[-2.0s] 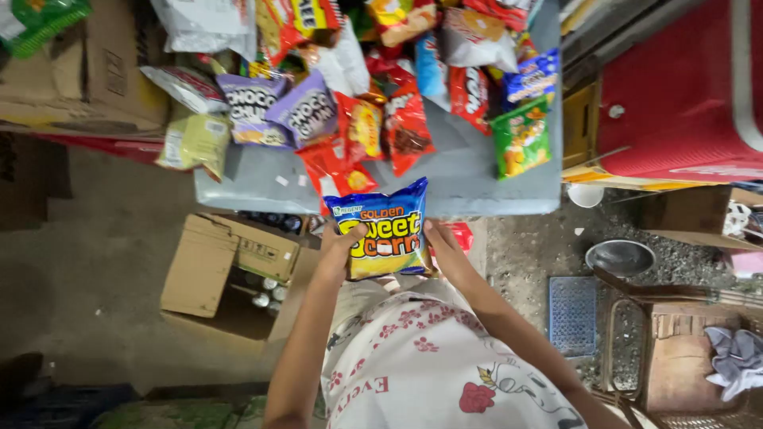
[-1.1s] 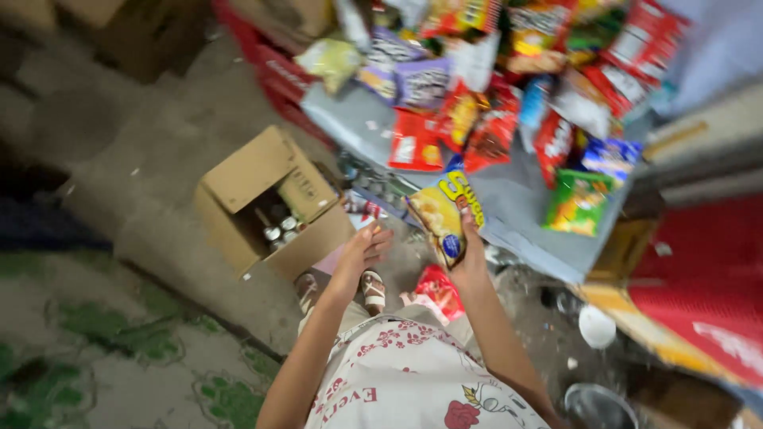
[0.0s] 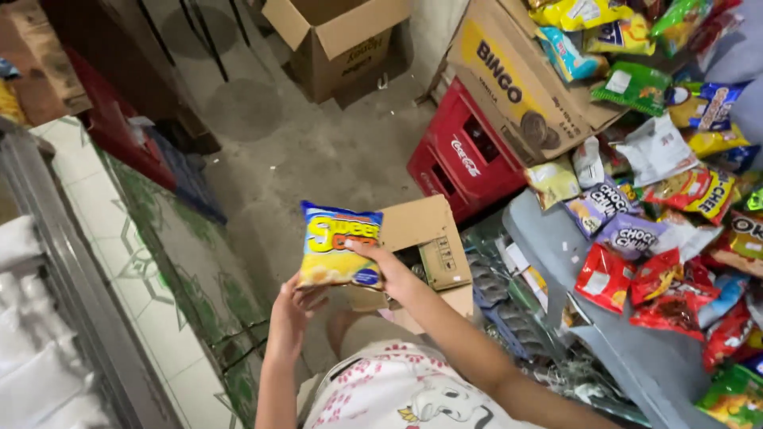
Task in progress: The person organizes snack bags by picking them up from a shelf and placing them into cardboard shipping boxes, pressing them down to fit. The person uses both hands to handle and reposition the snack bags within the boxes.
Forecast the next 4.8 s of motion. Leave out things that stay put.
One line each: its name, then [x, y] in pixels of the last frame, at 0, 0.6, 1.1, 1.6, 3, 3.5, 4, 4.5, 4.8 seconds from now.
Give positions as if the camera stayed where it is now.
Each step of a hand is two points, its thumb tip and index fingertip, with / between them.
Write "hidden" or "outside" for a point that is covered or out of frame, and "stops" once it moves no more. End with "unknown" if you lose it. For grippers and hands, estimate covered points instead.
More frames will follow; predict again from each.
blue and yellow Sweet Corn snack bag: [341, 248] [284, 190] [350, 97] [326, 57] [321, 28] outside stops
left hand: [285, 283]/[308, 268] [272, 216]/[278, 215] [327, 74]/[320, 61] [283, 43]/[288, 43] outside [263, 16]/[262, 19] outside/[120, 0] outside outside
right hand: [350, 245]/[340, 241] [301, 182]/[305, 152] [355, 116]/[352, 119] [330, 1]/[331, 2] outside/[325, 6] [315, 8]/[313, 17] [206, 10]/[203, 21] outside outside

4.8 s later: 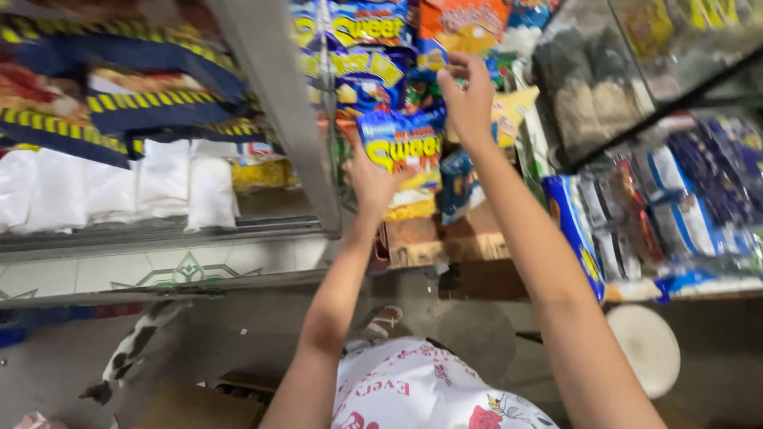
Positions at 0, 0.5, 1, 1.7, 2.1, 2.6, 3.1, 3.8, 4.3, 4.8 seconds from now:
blue and yellow Sweet Corn snack bag: [403, 149] [398, 174] [449, 196] [480, 374] outside outside stops
blue and yellow Sweet Corn snack bag: [367, 24] [381, 17] [526, 51] [613, 412] outside outside stops
dark blue Cheese Ring snack bag: [367, 79] [367, 79] [367, 79] [367, 79] [367, 79] [367, 79] [367, 79] [367, 79] [430, 67] [658, 331]
left hand: [418, 168]/[361, 131] [411, 185]/[363, 164] [452, 204]/[414, 160] outside/[614, 376] outside outside [529, 391]/[525, 368] [404, 261]/[402, 252] [404, 250]/[409, 245] [571, 323]/[583, 275]
right hand: [445, 73]/[454, 53] [381, 16]/[374, 4] [604, 80]/[592, 78] outside outside outside [519, 423]/[511, 406] [410, 143]/[414, 120] [435, 110]/[464, 84] [589, 354]/[618, 335]

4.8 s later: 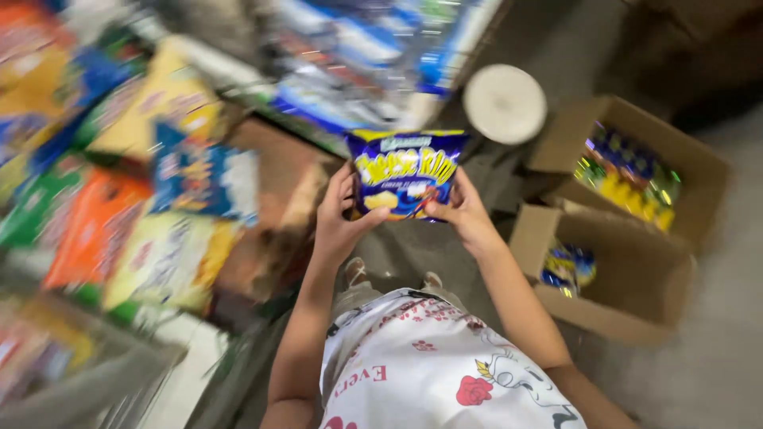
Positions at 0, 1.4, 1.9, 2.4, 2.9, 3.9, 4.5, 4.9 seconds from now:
dark blue Cheese Ring snack bag: [405, 174] [716, 369] [612, 382] [535, 339] [533, 303] [673, 253] [670, 241] [674, 240]
left hand: [382, 210]/[355, 162] [649, 334]/[660, 335] [582, 356]/[579, 372] [523, 328]/[512, 344] [514, 297]/[510, 307] [644, 247]/[641, 263] [639, 239]/[635, 252] [639, 233]/[642, 253]
right hand: [425, 207]/[434, 163] [684, 365]/[681, 372] [587, 377]/[570, 377] [499, 332]/[494, 338] [511, 308]/[506, 310] [634, 259]/[620, 263] [634, 249]/[621, 251] [630, 242]/[623, 254]

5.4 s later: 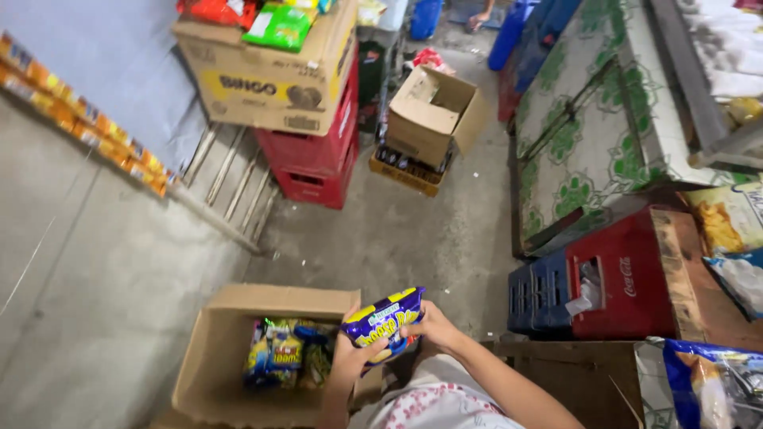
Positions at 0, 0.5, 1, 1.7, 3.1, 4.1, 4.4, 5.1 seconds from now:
dark blue Cheese Ring snack bag: [385, 328] [411, 302] [477, 278] [466, 87] [479, 217] [467, 236] [466, 236] [427, 282]
left hand: [385, 342]/[364, 303] [403, 289]/[397, 288] [482, 261]/[469, 251] [484, 243]/[447, 222] [481, 220]/[463, 214] [463, 234]/[450, 228] [464, 239]/[450, 235] [428, 287]/[416, 282]
right hand: [399, 333]/[391, 313] [446, 273]/[420, 280] [501, 241]/[477, 242] [509, 23]/[496, 21] [488, 234]/[484, 206] [477, 249]/[472, 222] [476, 250]/[472, 224] [438, 292]/[429, 271]

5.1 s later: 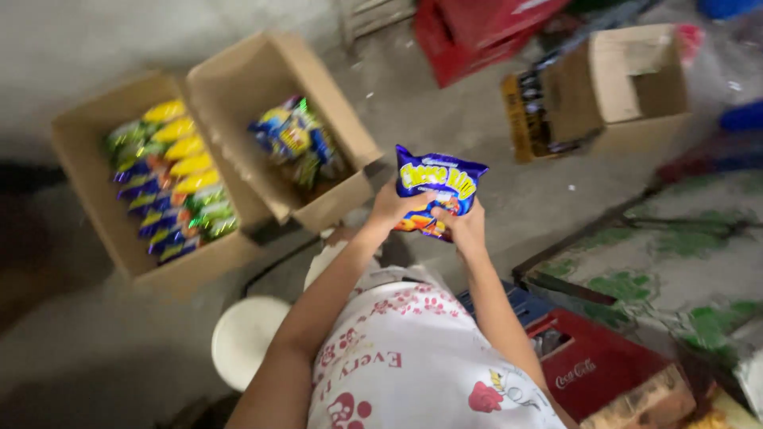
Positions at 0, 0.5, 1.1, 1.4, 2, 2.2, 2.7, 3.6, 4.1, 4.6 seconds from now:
dark blue Cheese Ring snack bag: [434, 193] [323, 189] [265, 237] [248, 239] [228, 247] [198, 235] [103, 249] [174, 274] [156, 271] [138, 253]
left hand: [430, 196]/[426, 183] [315, 187]/[313, 178] [250, 242]/[270, 253] [211, 243]/[249, 236] [196, 256]/[232, 237] [165, 250]/[200, 239] [64, 260]/[95, 252] [174, 276]/[166, 263] [163, 285]/[141, 269] [129, 273]/[79, 260]
right hand: [432, 210]/[446, 189] [348, 193]/[346, 185] [268, 230]/[297, 228] [297, 219]/[289, 213] [272, 218]/[264, 217] [219, 202]/[220, 214] [113, 262]/[127, 242] [198, 285]/[184, 259] [181, 285]/[159, 249] [168, 258]/[170, 248]

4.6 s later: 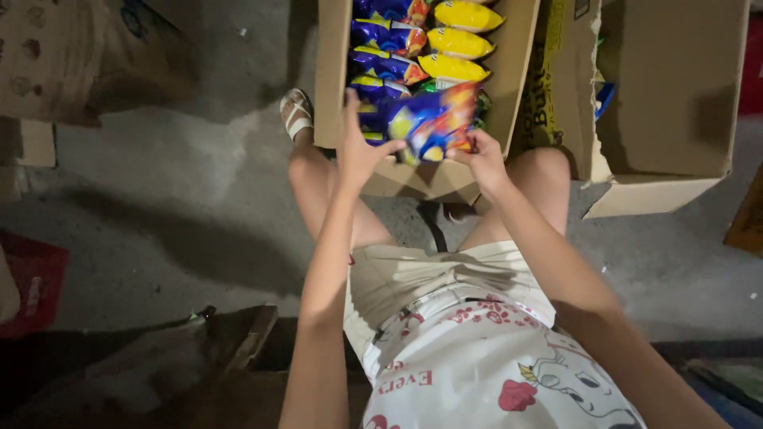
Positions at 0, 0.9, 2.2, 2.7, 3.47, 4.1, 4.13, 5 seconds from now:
blue and yellow Sweet Corn snack bag: [604, 98] [604, 98] [602, 82] [639, 54] [456, 154] [438, 37] [428, 38] [375, 94]
dark blue Cheese Ring snack bag: [427, 124] [385, 139] [377, 119] [377, 119] [377, 119] [378, 102] [377, 105] [381, 115]
left hand: [406, 146]/[357, 88] [392, 154]/[391, 121] [596, 110]/[603, 78] [525, 76]/[526, 52] [455, 112]/[465, 115] [413, 112]/[405, 81] [408, 115]/[404, 90] [389, 116]/[377, 77]
right hand: [448, 153]/[454, 140] [458, 176]/[467, 157] [584, 105]/[584, 99] [667, 70]/[658, 66] [503, 113]/[496, 67] [459, 54]/[467, 26] [452, 58]/[457, 28] [393, 119]/[388, 81]

